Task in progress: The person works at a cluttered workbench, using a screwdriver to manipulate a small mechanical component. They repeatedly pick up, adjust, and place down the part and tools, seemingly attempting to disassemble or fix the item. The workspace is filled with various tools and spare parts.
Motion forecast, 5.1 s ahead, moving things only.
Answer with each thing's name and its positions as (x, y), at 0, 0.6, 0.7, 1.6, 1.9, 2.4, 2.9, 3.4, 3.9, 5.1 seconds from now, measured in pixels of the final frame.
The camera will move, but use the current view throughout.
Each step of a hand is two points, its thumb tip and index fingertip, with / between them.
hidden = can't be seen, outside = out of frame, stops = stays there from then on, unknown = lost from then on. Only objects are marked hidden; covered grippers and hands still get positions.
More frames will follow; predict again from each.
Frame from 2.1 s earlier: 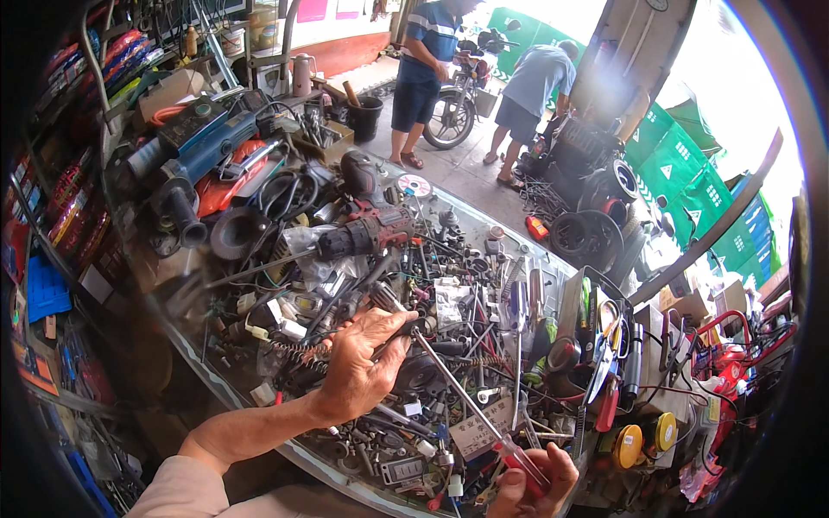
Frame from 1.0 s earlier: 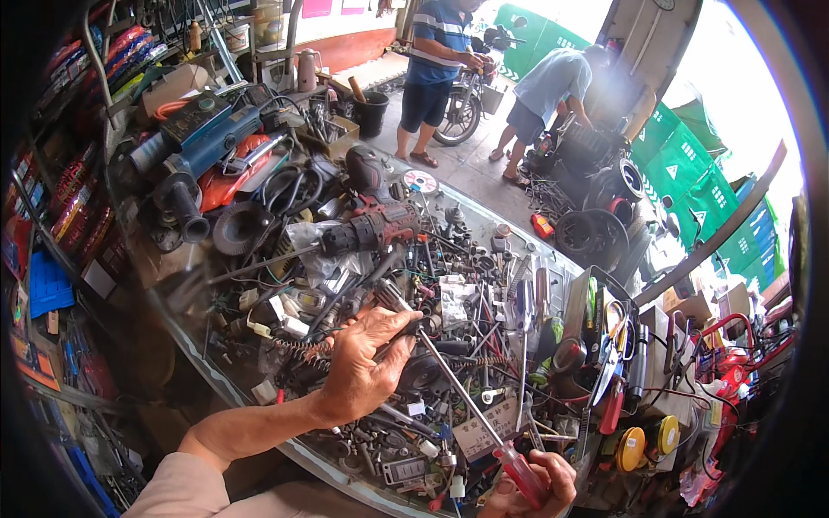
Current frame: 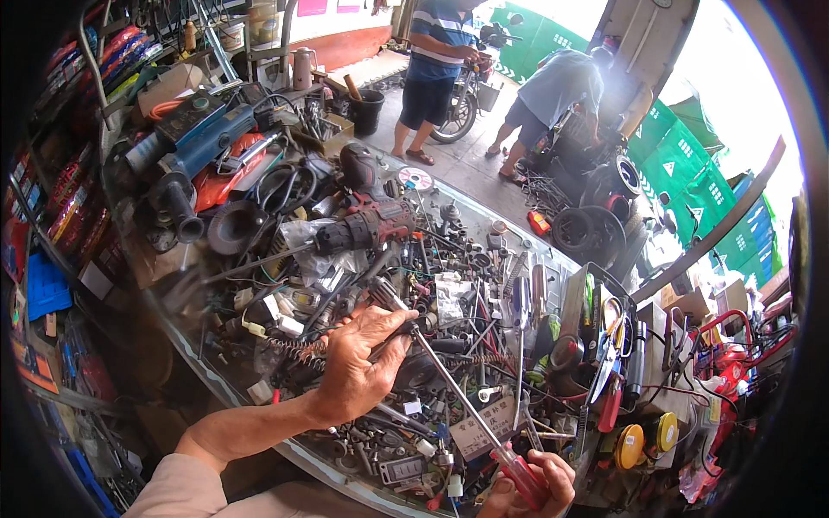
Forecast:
red-handled long screwdriver: (501, 449) (501, 447) (502, 449) (502, 447) (502, 446) (504, 445) (495, 446) (469, 479) (476, 489) hidden
round black horn with mounting bracket: (412, 366) (410, 365) (410, 366) (411, 365) (412, 365) (410, 365) (411, 367) (415, 371) (412, 379) (442, 365)
left hand: (403, 344)/(415, 315) (400, 339)/(412, 313) (396, 336)/(413, 311) (397, 337)/(414, 310) (398, 337)/(415, 311) (398, 337)/(414, 311) (397, 335)/(412, 310) (407, 349)/(424, 321) (409, 359)/(431, 332) (426, 345)/(436, 314)
right hand: (504, 475)/(557, 456) (518, 474)/(554, 453) (515, 474)/(551, 454) (512, 473)/(552, 452) (508, 476)/(557, 453) (506, 467)/(556, 453) (483, 472)/(523, 456) (454, 499)/(480, 479) (477, 506)/(499, 485) (331, 121)/(345, 120)

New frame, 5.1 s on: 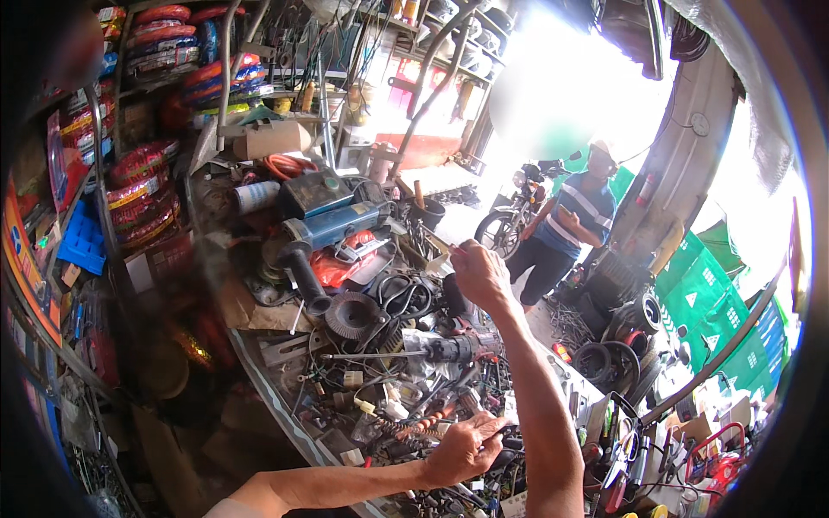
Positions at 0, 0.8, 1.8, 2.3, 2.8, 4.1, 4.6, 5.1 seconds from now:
red-handled long screwdriver: hidden (544, 343) (546, 422) outside (538, 515) outside stops
round black horn with mounting bracket: (505, 453) (497, 452) (486, 454) (479, 454) (485, 454) (488, 465) stops
left hand: (497, 438)/(508, 417) (489, 431)/(502, 414) (487, 429)/(493, 414) (486, 428)/(497, 415) (486, 432)/(495, 417) (489, 447)/(506, 434) stops
right hand: (455, 254)/(462, 255) (557, 367)/(558, 350) (556, 446)/(570, 429) outside outside outside outside outside

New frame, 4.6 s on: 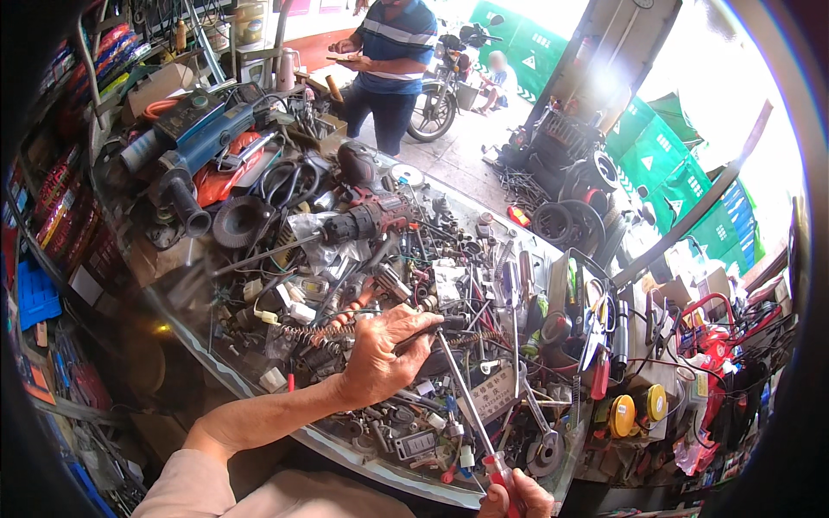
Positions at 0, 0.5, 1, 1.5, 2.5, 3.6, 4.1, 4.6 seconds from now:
red-handled long screwdriver: (492, 457) (497, 453) (493, 442) (498, 438) (491, 439) (495, 432) stops
left hand: (425, 338)/(437, 319) (428, 336)/(439, 317) (419, 330)/(433, 310) (419, 330)/(429, 307) (418, 328)/(428, 306) (414, 325)/(431, 306) stops
right hand: (485, 484)/(512, 469) (518, 494)/(534, 463) (500, 480)/(539, 450) (502, 476)/(555, 455) (492, 474)/(538, 451) (500, 480)/(541, 449) (497, 480)/(546, 451) (495, 475)/(540, 447)

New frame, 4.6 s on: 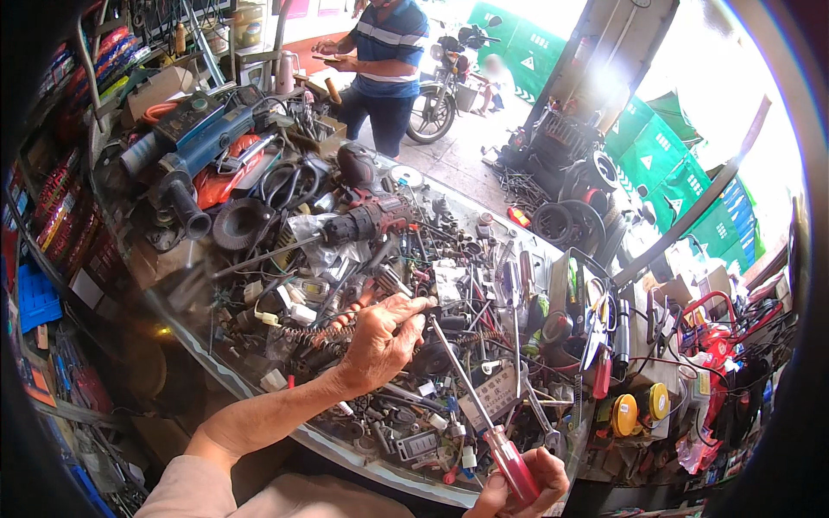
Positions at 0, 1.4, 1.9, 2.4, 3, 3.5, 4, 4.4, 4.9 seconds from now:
red-handled long screwdriver: (494, 431) (493, 430) (496, 428) (494, 428) (498, 429) (500, 428) (500, 424) (527, 429) (526, 363)
right hand: (498, 475)/(543, 447) (503, 476)/(536, 450) (514, 471)/(545, 447) (509, 476)/(547, 446) (509, 467)/(543, 445) (507, 468)/(545, 445) (511, 467)/(542, 439) (540, 470)/(564, 443) (530, 395)/(542, 379)

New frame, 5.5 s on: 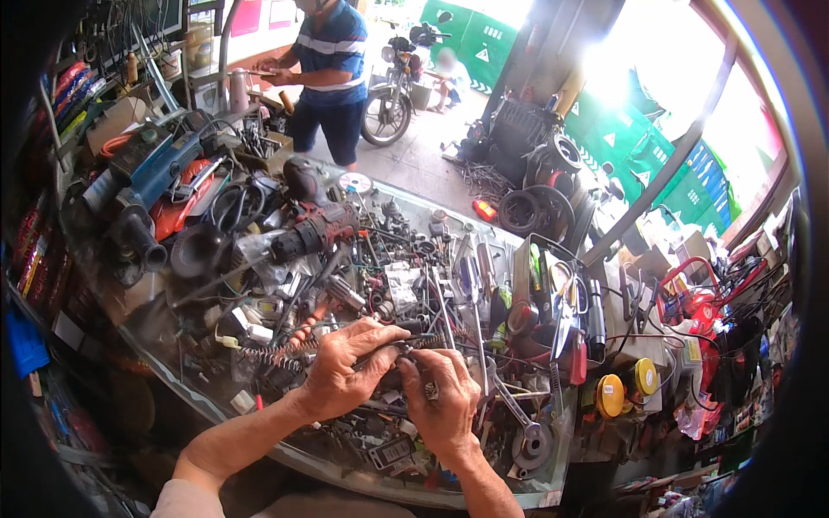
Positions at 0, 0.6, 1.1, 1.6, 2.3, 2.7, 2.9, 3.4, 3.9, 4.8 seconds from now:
round black horn with mounting bracket: (407, 369) (423, 386) (417, 389) (421, 389) (420, 389) (420, 393) (421, 395) (421, 399) (422, 398) (389, 376)
left hand: (392, 353)/(404, 335) (403, 373)/(418, 352) (400, 371)/(410, 359) (414, 359)/(413, 362) (409, 370)/(402, 364) (412, 369)/(406, 369) (412, 373)/(407, 371) (409, 379)/(406, 375) (409, 369)/(406, 366) (368, 304)/(366, 308)
right hand: (404, 368)/(418, 353) (413, 376)/(428, 371) (407, 385)/(421, 375) (406, 382)/(426, 367) (403, 387)/(424, 376) (412, 386)/(421, 383) (404, 397)/(421, 385) (398, 396)/(414, 388) (410, 397)/(425, 384) (396, 399)/(405, 386)

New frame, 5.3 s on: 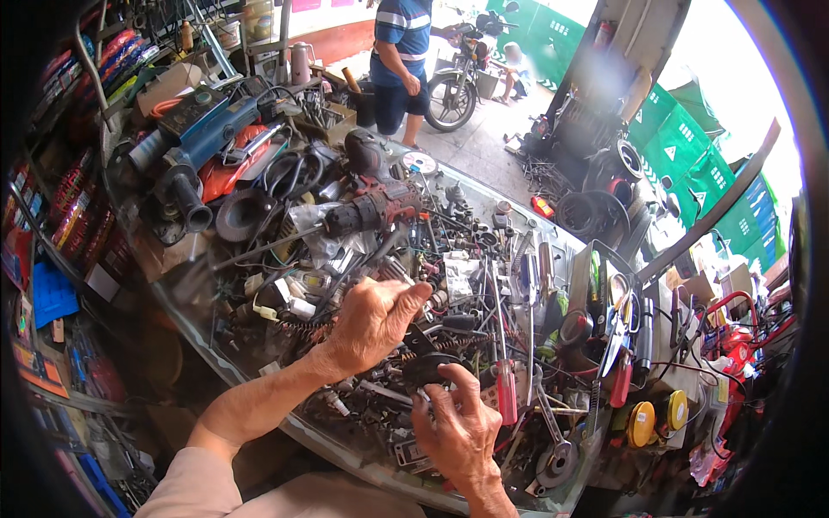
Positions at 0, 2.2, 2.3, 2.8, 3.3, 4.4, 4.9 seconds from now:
round black horn with mounting bracket: (431, 369) hidden hidden hidden hidden (454, 386) (399, 407)
small metal fastener: hidden (425, 270) (425, 271) (449, 250) (460, 287) hidden hidden
left hand: (428, 290)/(410, 309) (457, 366)/(418, 372) (459, 365)/(417, 372) (457, 363)/(416, 370) (455, 364)/(416, 369) (449, 356)/(461, 333) (370, 232)/(367, 186)
right hand: (423, 402)/(429, 390) (424, 270)/(439, 269) (424, 271)/(438, 269) (462, 256)/(451, 258) (475, 284)/(466, 279) (454, 396)/(480, 368) (412, 419)/(427, 402)

